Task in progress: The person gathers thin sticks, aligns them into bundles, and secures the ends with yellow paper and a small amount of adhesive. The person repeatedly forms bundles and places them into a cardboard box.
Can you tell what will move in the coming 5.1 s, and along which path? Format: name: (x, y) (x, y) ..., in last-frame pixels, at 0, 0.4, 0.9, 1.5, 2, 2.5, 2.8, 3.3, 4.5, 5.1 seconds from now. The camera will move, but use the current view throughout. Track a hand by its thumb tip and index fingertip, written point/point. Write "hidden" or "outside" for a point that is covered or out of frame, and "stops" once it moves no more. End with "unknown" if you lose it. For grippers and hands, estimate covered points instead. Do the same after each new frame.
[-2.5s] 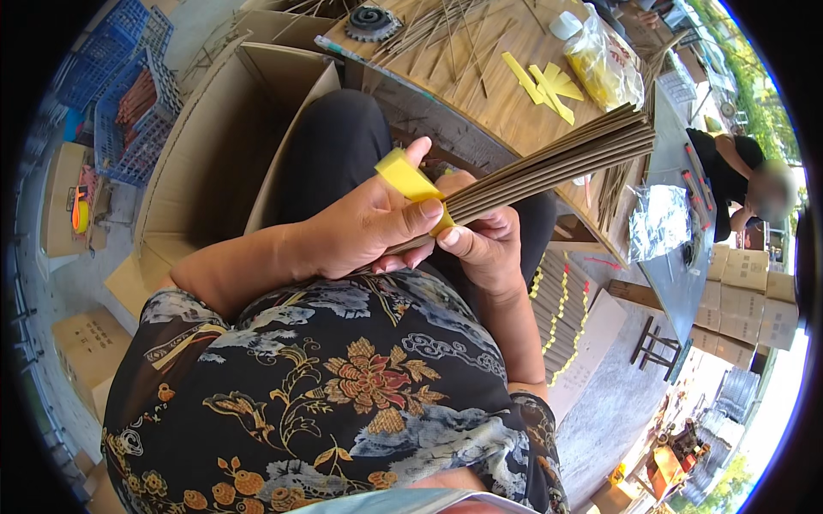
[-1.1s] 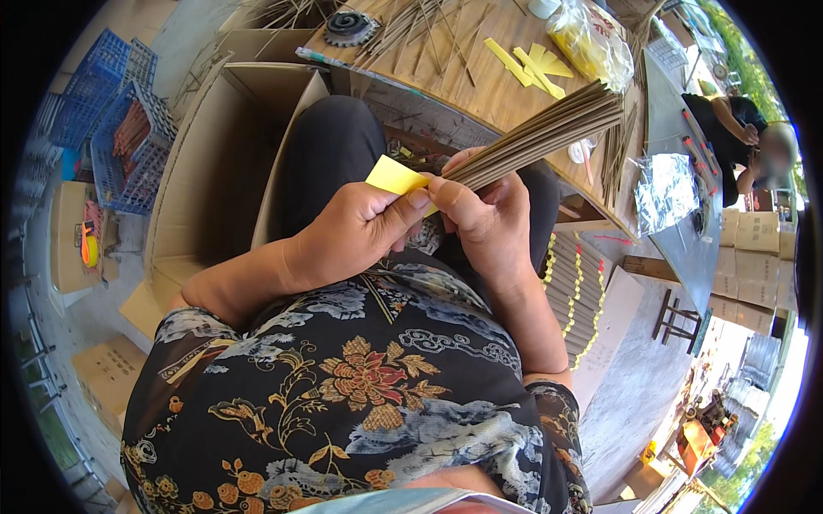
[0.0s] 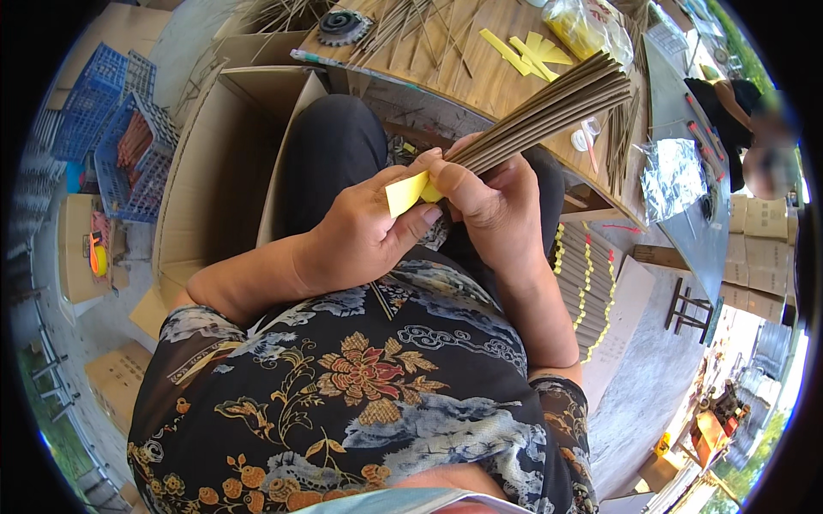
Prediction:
bundle of thin brown sticks: (495, 144) (498, 125) (495, 116) (495, 119) (481, 110) (517, 89) (527, 83) (529, 64) (512, 51) (510, 51)
yellow paper strip: (411, 191) (434, 174) (442, 184) (433, 170) (432, 166) (470, 149) (497, 126) (511, 98) (497, 82) (497, 83)
flat wooden glue spatula: (590, 146) (590, 146) (590, 146) (590, 146) (590, 146) (590, 146) (590, 146) (578, 128) (599, 157) (534, 119)
left hand: (434, 211)/(442, 164) (422, 192)/(435, 148) (426, 185)/(438, 127) (436, 206)/(457, 145) (414, 163)/(458, 157) (458, 130)/(487, 152) (487, 98)/(498, 132) (510, 81)/(514, 105) (490, 62)/(505, 88) (480, 58)/(516, 94)
right hand: (443, 167)/(438, 169) (438, 144)/(438, 160) (435, 162)/(446, 138) (445, 184)/(454, 143) (436, 200)/(466, 132) (467, 173)/(502, 101) (513, 146)/(517, 109) (583, 148)/(586, 153) (614, 171)/(612, 174) (569, 154)/(556, 146)

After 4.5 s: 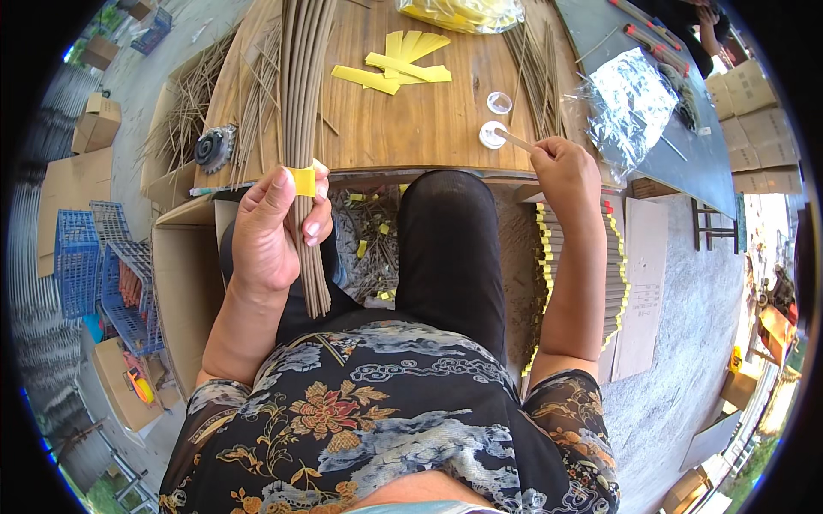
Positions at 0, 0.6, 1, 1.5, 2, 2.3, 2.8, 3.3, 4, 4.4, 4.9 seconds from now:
bundle of thin brown sticks: (298, 131) (265, 166) (256, 187) (250, 190) (253, 187) (254, 180) (282, 157) (318, 174) (289, 214) (287, 206) (276, 193)
yellow paper strip: (301, 181) (275, 212) (263, 229) (258, 233) (262, 229) (263, 218) (289, 200) (322, 222) (295, 266) (290, 258) (283, 234)
flat wooden glue spatula: (518, 141) (341, 212) (308, 240) (304, 250) (303, 249) (375, 173) (492, 122) (496, 137) stops
left hand: (276, 172)/(319, 174) (244, 200)/(300, 205) (232, 227)/(301, 213) (226, 234)/(293, 219) (230, 233)/(295, 218) (224, 213)/(287, 210) (263, 191)/(303, 194) (299, 230)/(331, 218) (254, 256)/(324, 249) (260, 246)/(308, 222) (252, 229)/(304, 217)
right hand: (541, 151)/(543, 154) (400, 229)/(388, 220) (366, 252)/(356, 247) (363, 261)/(353, 255) (364, 261)/(354, 255) (436, 208)/(420, 201) (502, 146)/(506, 133) (306, 248)/(301, 184) (311, 283)/(286, 229) (294, 259)/(280, 235) (301, 233)/(278, 194)

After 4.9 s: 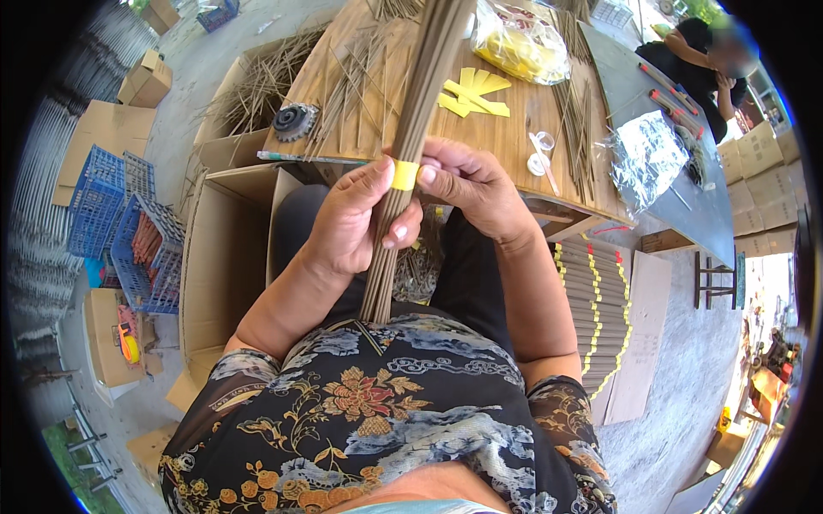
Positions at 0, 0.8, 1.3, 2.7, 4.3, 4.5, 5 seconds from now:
bundle of thin brown sticks: (410, 141) (341, 143) (320, 153) (341, 209) (343, 190) (345, 198) (349, 187)
yellow paper strip: (404, 175) (340, 149) (336, 165) hidden hidden hidden hidden
left hand: (379, 162)/(424, 167) (362, 145)/(374, 144) (324, 119)/(329, 118) (261, 84)/(287, 86) (299, 91)/(315, 79) (307, 92)/(326, 72) (325, 113)/(319, 97)
right hand: (427, 172)/(403, 146) (369, 248)/(385, 236) (367, 234)/(395, 184) (330, 228)/(353, 226) (338, 200)/(348, 191) (326, 206)/(335, 196) (347, 194)/(355, 169)

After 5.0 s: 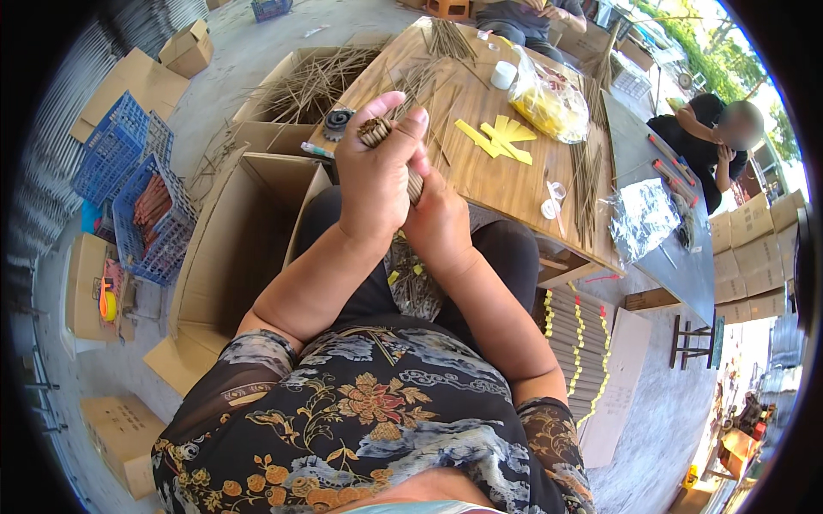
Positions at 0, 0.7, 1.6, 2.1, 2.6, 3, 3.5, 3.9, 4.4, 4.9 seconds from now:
bundle of thin brown sticks: (410, 184) (416, 186) (410, 198) (418, 191) (439, 168) (454, 142) (463, 210) (369, 283) (365, 288) (375, 276)
left hand: (421, 114)/(407, 102) (444, 146)/(413, 110) (421, 114)/(430, 115) (436, 130)/(437, 138) (480, 154)/(479, 145) (490, 137)/(477, 81) (478, 223)/(481, 188) (453, 217)/(459, 240) (435, 228)/(441, 247) (421, 226)/(427, 255)
right hand: (400, 192)/(412, 173) (404, 197)/(415, 182) (391, 206)/(398, 196) (396, 203)/(412, 183) (397, 211)/(402, 187) (440, 200)/(467, 136) (464, 184)/(479, 189) (460, 195)/(462, 206) (445, 221)/(436, 222) (423, 228)/(426, 228)

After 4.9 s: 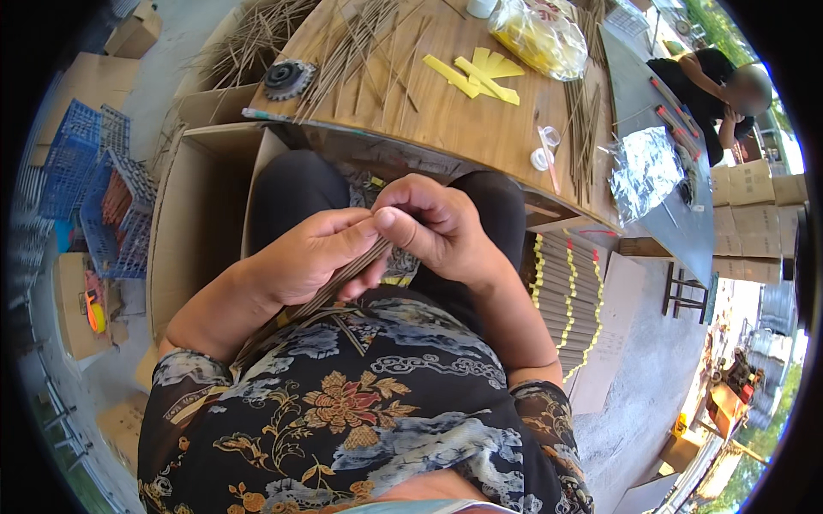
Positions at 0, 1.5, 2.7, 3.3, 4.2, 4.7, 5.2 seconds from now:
bundle of thin brown sticks: (328, 288) (306, 219) (307, 234) (319, 230) (338, 217) (346, 204) (372, 209)
yellow paper strip: hidden (272, 248) (270, 288) hidden hidden hidden hidden
yellow paper strip: (449, 76) (443, 94) (350, 183) (347, 179) (352, 174) stops
left hand: (379, 219)/(391, 250) (349, 158)/(357, 187) (343, 172)/(353, 200) (346, 179)/(371, 186) (344, 176)/(372, 192) (346, 173)/(376, 185) (372, 201)/(392, 172)
right hand: (382, 221)/(387, 216) (455, 104)/(462, 103) (369, 177)/(377, 185) (358, 186)/(370, 200) (361, 188)/(380, 206) (371, 179)/(403, 177) (387, 202)/(380, 210)

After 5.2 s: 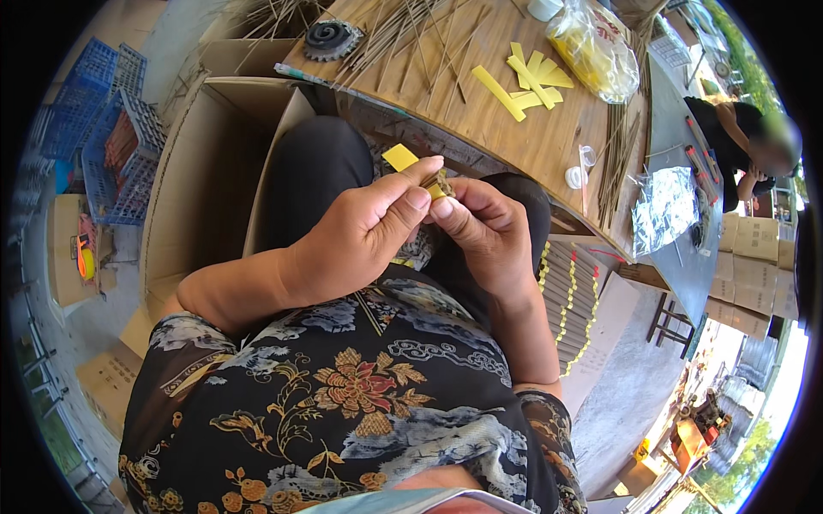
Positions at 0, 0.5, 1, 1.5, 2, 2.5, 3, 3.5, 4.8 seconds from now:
bundle of thin brown sticks: (418, 206) (413, 238) (409, 256) (393, 258) (400, 260) (404, 212) (392, 249) (408, 264) (555, 196)
yellow paper strip: (414, 171) (426, 188) (431, 203) (440, 249) (448, 258) (433, 191) (434, 223) (451, 234) (582, 156)
left hand: (423, 198)/(442, 167) (438, 210)/(427, 145) (446, 221)/(445, 167) (436, 211)/(469, 186) (451, 218)/(476, 203) (417, 188)/(422, 174) (413, 203)/(446, 206) (443, 211)/(470, 203) (593, 148)/(577, 143)
right hand: (440, 203)/(426, 208) (448, 232)/(434, 210) (455, 241)/(445, 220) (455, 249)/(451, 239) (468, 265)/(451, 250) (425, 214)/(431, 209) (437, 243)/(453, 235) (449, 265)/(466, 201) (602, 212)/(596, 210)

